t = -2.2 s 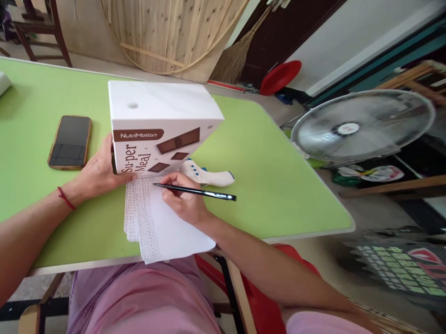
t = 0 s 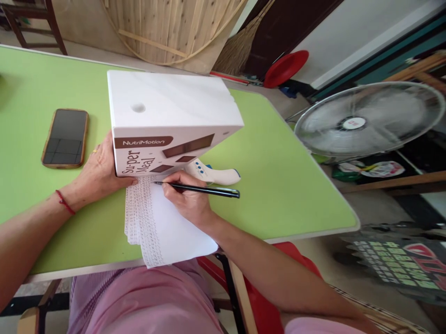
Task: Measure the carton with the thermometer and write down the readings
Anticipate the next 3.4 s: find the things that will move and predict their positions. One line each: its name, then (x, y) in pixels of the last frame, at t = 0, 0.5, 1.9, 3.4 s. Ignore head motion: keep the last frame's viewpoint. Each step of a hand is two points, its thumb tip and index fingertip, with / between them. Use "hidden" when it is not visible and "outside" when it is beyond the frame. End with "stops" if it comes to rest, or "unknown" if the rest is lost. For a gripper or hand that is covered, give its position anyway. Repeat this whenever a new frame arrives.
black pen: (197, 188) (198, 189) (202, 189) (180, 202)
right hand: (165, 183)/(165, 188) (165, 183)/(166, 188) (169, 182)/(170, 188) (199, 185)/(177, 178)

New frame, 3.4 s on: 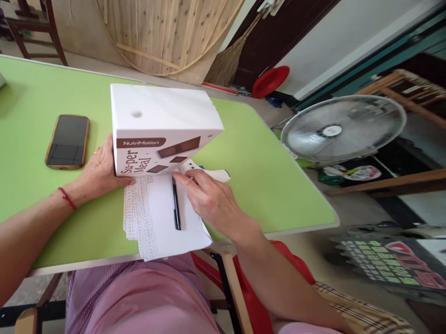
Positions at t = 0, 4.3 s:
white NutriMotion Su-per Meal carton: (162, 128) (141, 126)
left hand: (131, 181)/(131, 154) (128, 167)/(121, 150)

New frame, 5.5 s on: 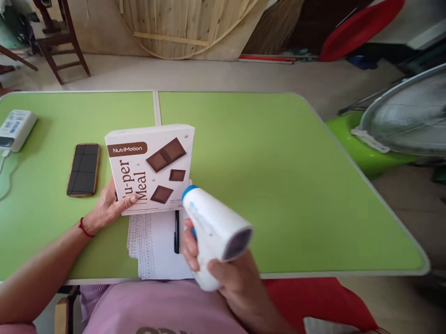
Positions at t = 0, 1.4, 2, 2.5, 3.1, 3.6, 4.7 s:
white NutriMotion Su-per Meal carton: (151, 169) (151, 170) (150, 170) (150, 171) (126, 150) (155, 157) (165, 152)
white and blue infrared thermometer: hidden (171, 228) (179, 231) (207, 199) (211, 198) stops
black pen: (177, 230) (177, 230) (177, 230) (177, 230) (151, 206) (186, 256) (190, 222)
left hand: (138, 197)/(136, 180) (144, 204)/(142, 187) (141, 204)/(138, 184) (143, 205)/(134, 186) (134, 189)/(120, 174) (141, 193)/(131, 176) (189, 278)/(204, 266)

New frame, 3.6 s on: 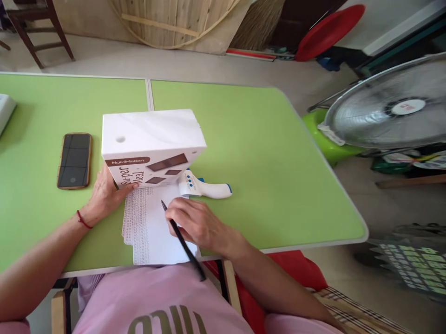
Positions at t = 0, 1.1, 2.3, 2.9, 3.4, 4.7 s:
white NutriMotion Su-per Meal carton: (151, 147) (161, 141) stops
black pen: (183, 241) (187, 209) (193, 213) (195, 213) (195, 212) (199, 213)
left hand: (136, 184)/(125, 168) (183, 263)/(196, 250) (184, 259)/(197, 254) stops
right hand: (172, 215)/(167, 222) (162, 203)/(162, 200) (164, 201)/(166, 207) (166, 201)/(168, 207) (168, 200)/(170, 205) (171, 200)/(173, 206)

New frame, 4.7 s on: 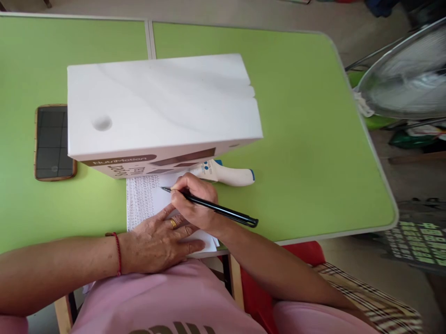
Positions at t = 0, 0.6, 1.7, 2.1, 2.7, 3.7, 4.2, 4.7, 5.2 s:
white NutriMotion Su-per Meal carton: (162, 115) (162, 115) (162, 115) (162, 115) (132, 131) (150, 153) (151, 154) stops
white and blue infrared thermometer: (224, 173) (224, 173) (224, 173) (224, 173) (224, 173) (254, 222) (185, 224) stops
black pen: (210, 206) (206, 204) (196, 213) (177, 228) (180, 192) (186, 219) stops
left hand: (189, 250)/(202, 243) (189, 251)/(201, 243) (187, 251)/(193, 244) (138, 240)/(132, 237) (128, 174)/(109, 151) (135, 190)/(127, 161) (137, 191)/(129, 165) stops
right hand: (175, 190)/(178, 197) (173, 189)/(174, 196) (206, 197)/(182, 189) (188, 220)/(184, 218) (183, 212)/(174, 209) (222, 233)/(211, 217) (174, 239)/(177, 235) (168, 238)/(174, 237) (168, 239)/(172, 238)

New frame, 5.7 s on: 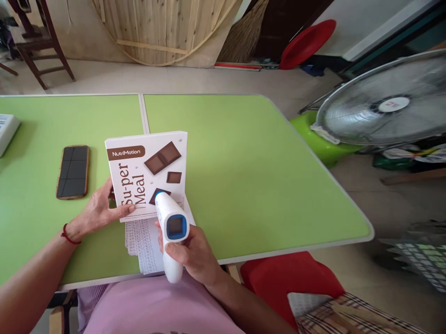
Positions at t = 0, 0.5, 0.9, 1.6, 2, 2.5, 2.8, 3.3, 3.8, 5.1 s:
white NutriMotion Su-per Meal carton: (147, 175) (147, 175) (147, 177) (139, 163) (152, 157) (159, 148) stops
white and blue infrared thermometer: (171, 231) (173, 231) (214, 185) (203, 190) stops
black pen: (175, 225) (175, 225) (175, 225) (175, 225) (173, 216) (217, 232) (189, 212) (183, 217) (182, 217) (186, 217)
left hand: (136, 205)/(130, 185) (136, 206)/(130, 184) (136, 208)/(127, 185) (130, 197)/(118, 175) (134, 189)/(122, 173) (170, 266)/(181, 245) (173, 271)/(186, 259) stops
right hand: (161, 246)/(166, 244) (165, 248)/(170, 245) (213, 199)/(209, 180) (189, 207)/(177, 209) (181, 205)/(174, 210) (195, 224)/(182, 221) (165, 212)/(164, 211) (159, 210)/(163, 215) (159, 209)/(164, 217) (162, 208)/(166, 215)

